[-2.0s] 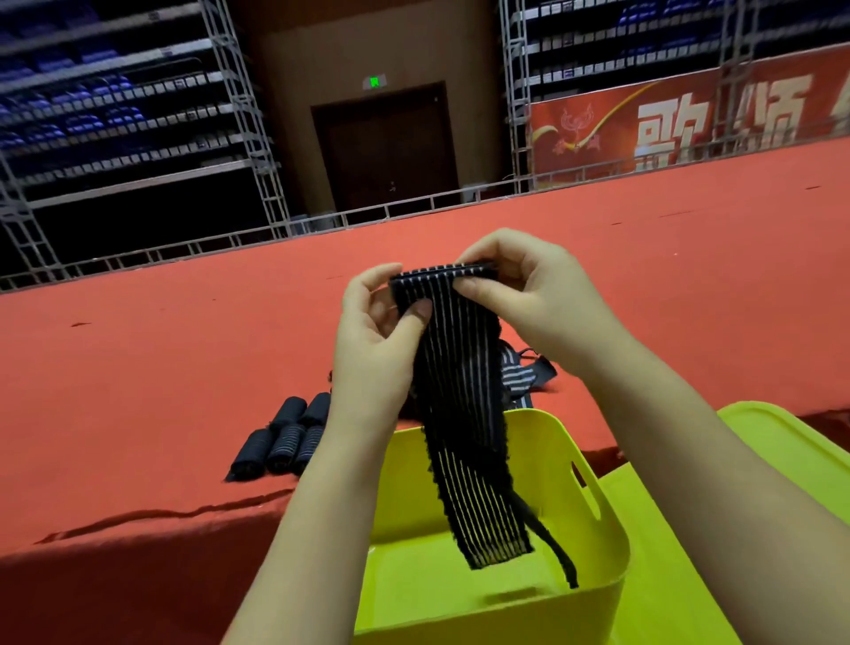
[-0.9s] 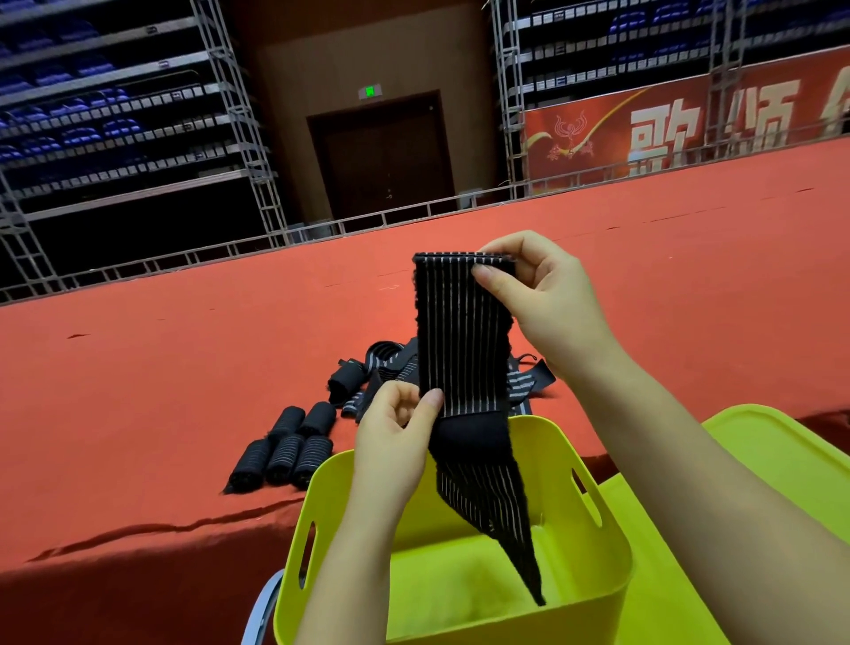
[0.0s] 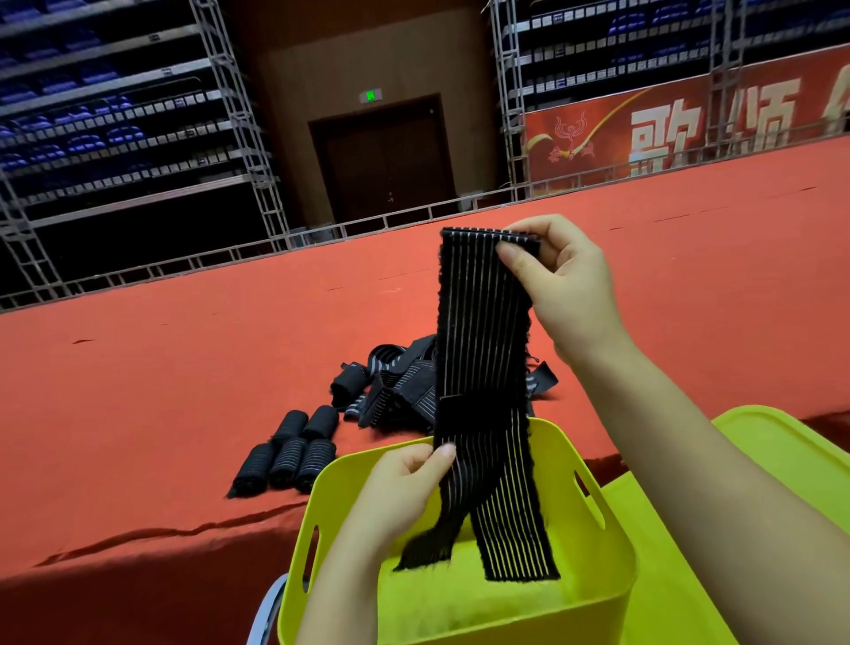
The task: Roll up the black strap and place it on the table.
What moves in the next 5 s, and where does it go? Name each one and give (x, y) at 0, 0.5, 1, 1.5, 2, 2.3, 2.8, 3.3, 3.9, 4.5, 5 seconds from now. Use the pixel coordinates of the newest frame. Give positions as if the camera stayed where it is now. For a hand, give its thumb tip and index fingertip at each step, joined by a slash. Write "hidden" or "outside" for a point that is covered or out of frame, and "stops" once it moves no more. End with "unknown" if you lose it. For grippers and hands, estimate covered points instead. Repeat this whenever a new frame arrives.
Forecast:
black strap with thin white stripes: (481, 392) (486, 397) (483, 411) (484, 483) (488, 490) (491, 488) (491, 489) (489, 488) (494, 486) (495, 487) (483, 480)
left hand: (462, 440)/(446, 476) (459, 457)/(463, 457) (441, 433)/(424, 402) (449, 391)/(459, 381) (445, 408)/(469, 384) (460, 406)/(474, 390) (458, 427)/(450, 378) (447, 406)/(468, 398) (459, 433)/(447, 385) (466, 429)/(466, 401) (459, 432)/(453, 400)
right hand: (501, 248)/(503, 237) (490, 252)/(490, 236) (486, 271)/(486, 257) (486, 382)/(478, 380) (488, 401)/(486, 389) (497, 403)/(488, 385) (498, 416)/(489, 389) (493, 422)/(492, 408) (496, 425)/(489, 396) (501, 432)/(504, 406) (490, 421)/(492, 399)

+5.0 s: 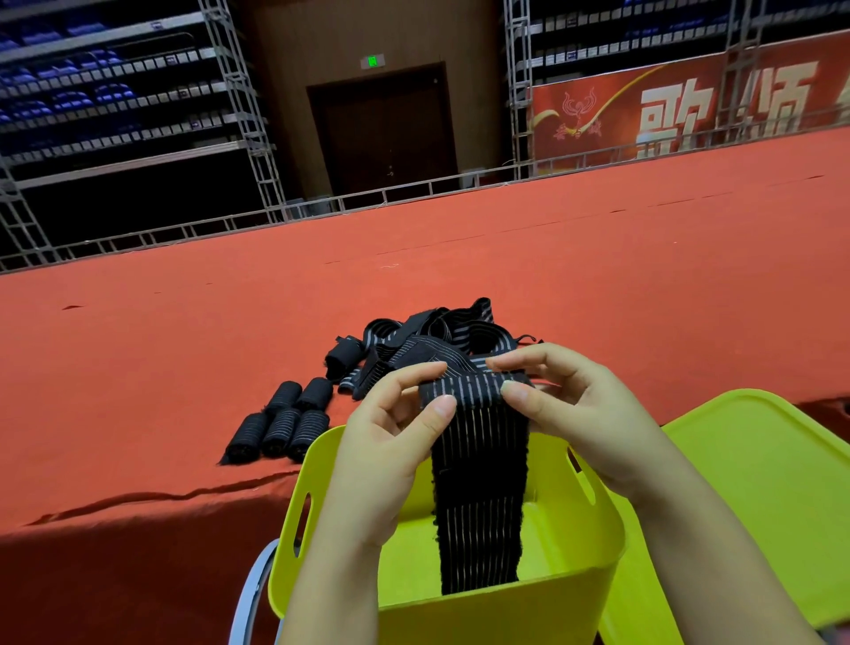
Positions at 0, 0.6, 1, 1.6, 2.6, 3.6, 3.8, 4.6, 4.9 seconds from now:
black strap with thin white stripes: (479, 452) (485, 452) (488, 453) (484, 452) (488, 451) (488, 444) (487, 431) (473, 436) (476, 437)
left hand: (457, 403)/(452, 371) (458, 423)/(449, 371) (456, 388)/(462, 386) (454, 434)/(444, 373) (459, 399)/(463, 382) (465, 439)/(443, 363) (467, 428)/(444, 369) (448, 414)/(437, 363) (449, 416)/(436, 364)
right hand: (489, 393)/(492, 371) (496, 411)/(493, 381) (499, 415)/(502, 388) (495, 405)/(489, 377) (504, 424)/(509, 395) (506, 420)/(494, 375) (511, 417)/(506, 365) (507, 385)/(493, 362) (512, 407)/(490, 372)

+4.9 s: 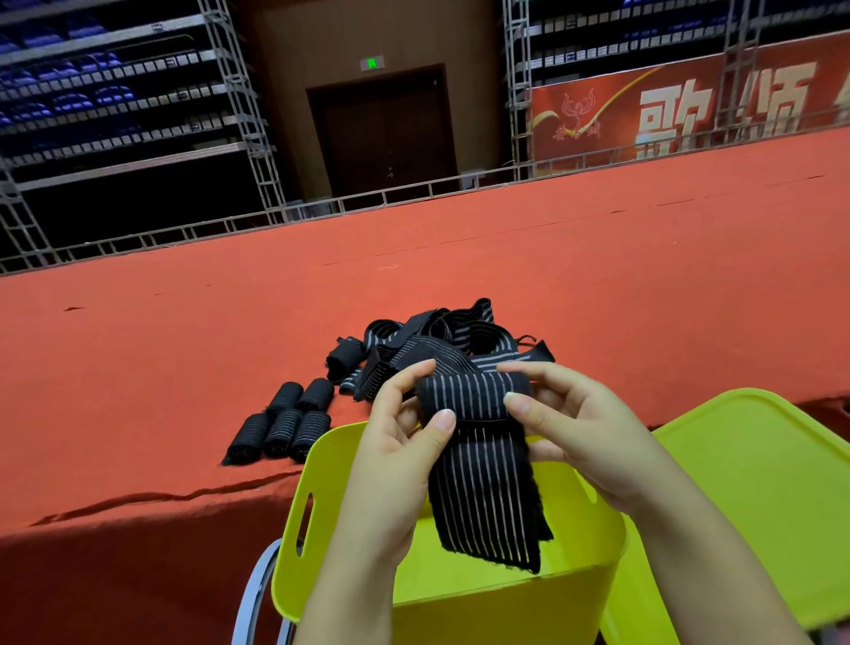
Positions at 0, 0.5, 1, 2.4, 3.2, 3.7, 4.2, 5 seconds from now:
black strap with thin white stripes: (478, 436) (492, 419) (501, 423) (490, 431) (493, 425) (492, 418) (489, 417) (482, 411)
left hand: (451, 416)/(438, 364) (449, 421)/(453, 427) (471, 438)/(445, 418) (487, 426)/(475, 382) (470, 441)/(464, 371) (474, 459)/(457, 385) (475, 470)/(469, 405) (489, 449)/(470, 381)
right hand: (514, 407)/(492, 372) (547, 368)/(519, 346) (532, 374)/(521, 354) (509, 406)/(490, 379) (513, 407)/(499, 363) (515, 426)/(512, 371) (522, 430)/(509, 369) (504, 438)/(509, 405)

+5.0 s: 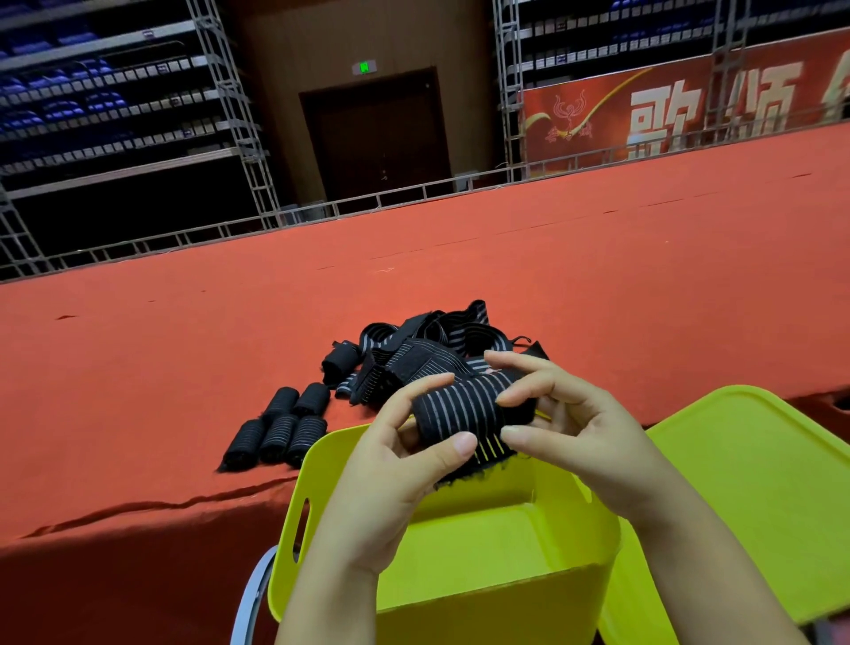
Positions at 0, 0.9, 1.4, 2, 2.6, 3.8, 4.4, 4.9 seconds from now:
black strap with thin white stripes: (471, 412) (407, 409) (261, 378) (252, 398) hidden (231, 408) stops
black strap with thin white stripes: (429, 360) (429, 360) (429, 360) (429, 360) (429, 360) (447, 378) (465, 355) (471, 319)
left hand: (481, 449)/(462, 383) (420, 417)/(408, 380) (269, 381)/(254, 369) (258, 403)/(255, 403) (305, 357)/(284, 350) (413, 371)/(403, 363) (456, 373)/(451, 366) (464, 304)/(465, 299)
right hand: (496, 439)/(500, 406) (415, 394)/(407, 352) (416, 387)/(413, 359) (424, 404)/(419, 382) (447, 395)/(442, 373) (511, 374)/(510, 360) (498, 353)/(501, 351) (461, 352)/(457, 325)

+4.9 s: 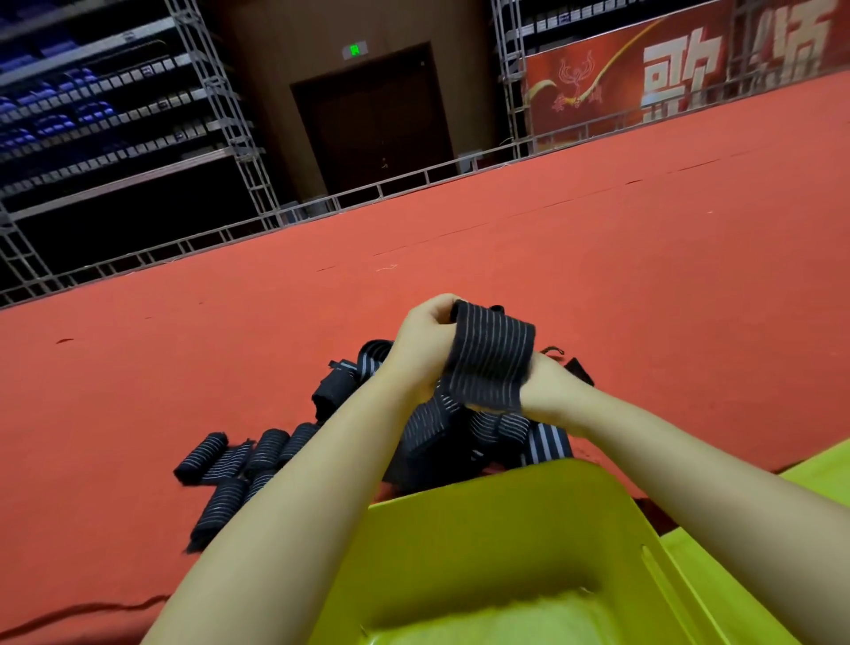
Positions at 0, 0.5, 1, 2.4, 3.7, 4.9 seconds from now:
black strap with thin white stripes: (489, 356) (541, 387) (507, 424) (535, 367) (454, 625) outside
left hand: (477, 331)/(478, 326) (470, 436)/(463, 386) (435, 392)/(450, 387) (419, 392)/(421, 380) (418, 400)/(390, 383) (378, 487)/(386, 468)
right hand: (477, 396)/(469, 357) (528, 368)/(521, 361) (537, 356)/(502, 349) (545, 307)/(553, 312) (498, 443)/(490, 428) (489, 422)/(487, 401)

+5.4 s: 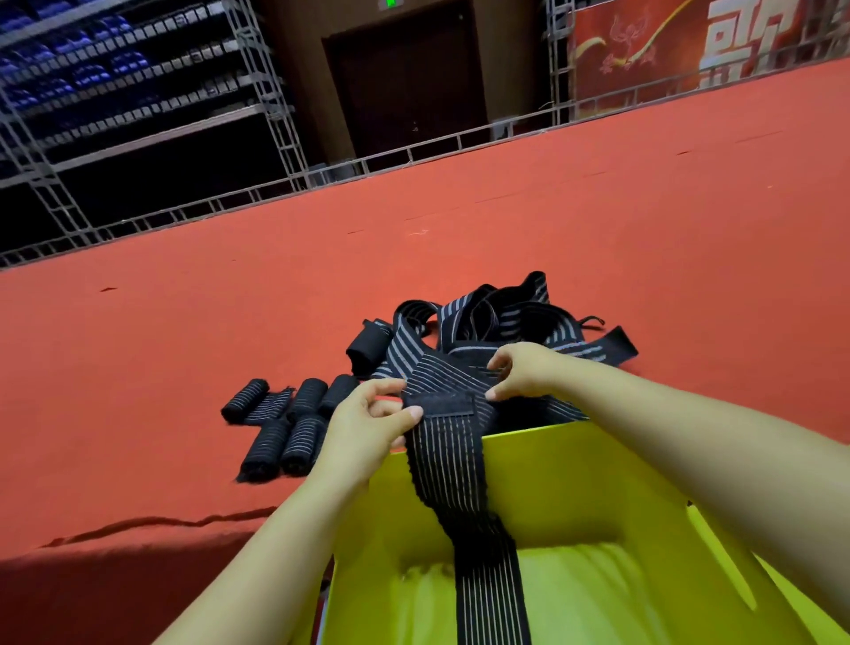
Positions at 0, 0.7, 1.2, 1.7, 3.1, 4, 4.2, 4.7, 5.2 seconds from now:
black strap with thin white stripes: (467, 519) (487, 514) (499, 516) outside (586, 553) (514, 599) outside (539, 626) outside
black strap with thin white stripes: (452, 376) (562, 294) (603, 317) (574, 512) (474, 388) (629, 539) (623, 538) (585, 500) (617, 518)
left hand: (416, 406)/(409, 383) (454, 403)/(443, 405) (444, 383)/(461, 370) (472, 422)/(500, 421) (378, 361)/(375, 347) (477, 451)/(453, 423) (551, 494)/(517, 441) (513, 490)/(465, 425) (543, 494)/(552, 446)
right hand: (484, 396)/(488, 367) (576, 224)/(581, 218) (626, 213)/(635, 206) (621, 549)/(648, 527) (607, 474)/(595, 469) (665, 488)/(661, 465) (662, 570)/(695, 511) (607, 450)/(590, 452) (643, 480)/(587, 457)

